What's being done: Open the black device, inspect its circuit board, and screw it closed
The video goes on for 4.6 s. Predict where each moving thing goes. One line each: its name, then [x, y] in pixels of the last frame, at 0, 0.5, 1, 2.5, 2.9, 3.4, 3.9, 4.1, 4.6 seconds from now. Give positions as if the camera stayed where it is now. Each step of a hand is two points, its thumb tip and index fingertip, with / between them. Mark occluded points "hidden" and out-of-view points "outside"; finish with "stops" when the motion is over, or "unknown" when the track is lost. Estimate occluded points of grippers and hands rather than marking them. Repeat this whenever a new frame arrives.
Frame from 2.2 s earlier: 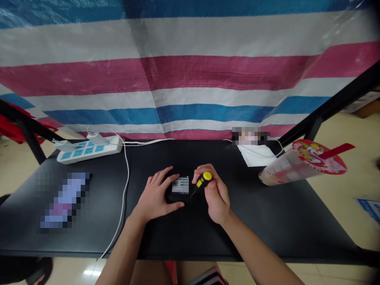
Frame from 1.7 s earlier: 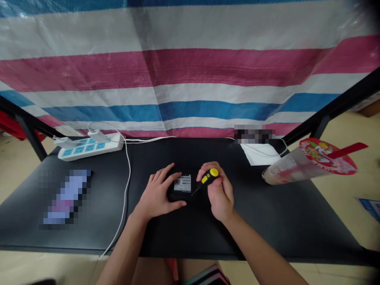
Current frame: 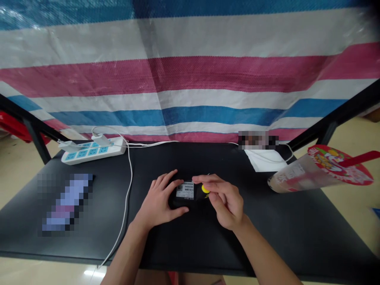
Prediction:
yellow and black screwdriver: [205, 190] [208, 195] [203, 191] [206, 195] [203, 200] [201, 199] stops
right hand: [209, 196]/[204, 187] [204, 202]/[207, 194] [205, 199]/[206, 194] [203, 207]/[206, 199] [200, 212]/[203, 206] [206, 204]/[201, 203] [203, 206]/[201, 204] [204, 210]/[202, 205] [206, 207]/[200, 205]

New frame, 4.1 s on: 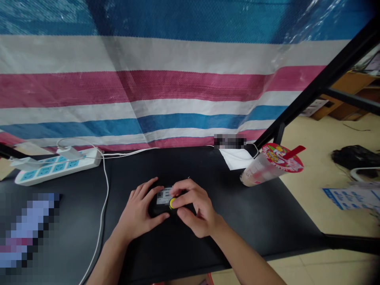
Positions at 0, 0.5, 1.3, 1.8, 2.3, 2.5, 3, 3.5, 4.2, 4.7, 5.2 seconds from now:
right hand: [177, 213]/[174, 209] [178, 210]/[173, 209] [179, 211]/[175, 209] [178, 206]/[170, 209] [173, 211]/[171, 208] [169, 215]/[176, 209] [170, 211]/[174, 207] [176, 210]/[176, 207] [169, 215]/[178, 210] [170, 214]/[175, 211] [179, 211]/[176, 209]

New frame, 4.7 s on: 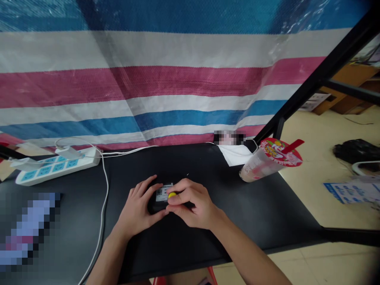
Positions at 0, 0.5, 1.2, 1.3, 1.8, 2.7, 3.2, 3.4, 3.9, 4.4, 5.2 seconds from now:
right hand: [168, 210]/[172, 207] [177, 207]/[172, 205] [167, 212]/[174, 203] [167, 214]/[173, 206] [174, 204]/[171, 201] [178, 207]/[173, 203] [176, 204]/[178, 199] [180, 209]/[178, 203] [175, 207]/[178, 201] [172, 207]/[174, 201] [179, 200]/[176, 192]

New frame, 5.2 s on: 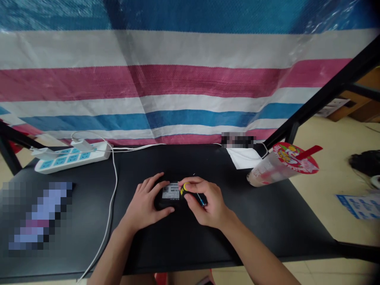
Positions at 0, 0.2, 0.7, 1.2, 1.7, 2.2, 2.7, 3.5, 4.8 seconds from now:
yellow and black screwdriver: [183, 189] [185, 188] [186, 190] [181, 195] [188, 192] [182, 188] [183, 194] [187, 192] [218, 168]
right hand: [186, 198]/[185, 191] [183, 198]/[186, 193] [189, 201]/[186, 197] [179, 206]/[180, 205] [182, 199]/[186, 197] [183, 198]/[183, 188] [181, 207]/[183, 201] [183, 203]/[186, 201] [211, 164]/[207, 162]

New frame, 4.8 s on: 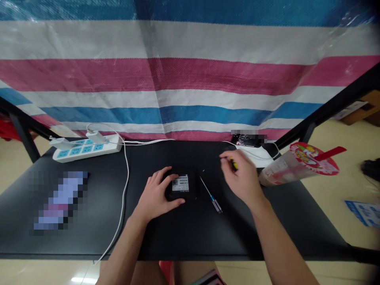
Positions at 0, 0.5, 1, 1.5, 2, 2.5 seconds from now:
yellow and black screwdriver: [233, 165] [213, 170] [196, 175] [181, 179] [180, 181] [178, 180]
left hand: [183, 199]/[178, 177] [183, 200]/[177, 175] [182, 200]/[173, 167] [182, 201]/[173, 167] [182, 201]/[176, 170] [182, 201]/[177, 172]
right hand: [226, 160]/[222, 158] [209, 171]/[204, 170] [205, 172]/[205, 173] [171, 186]/[169, 187] [172, 188]/[168, 188] [173, 189]/[169, 187]

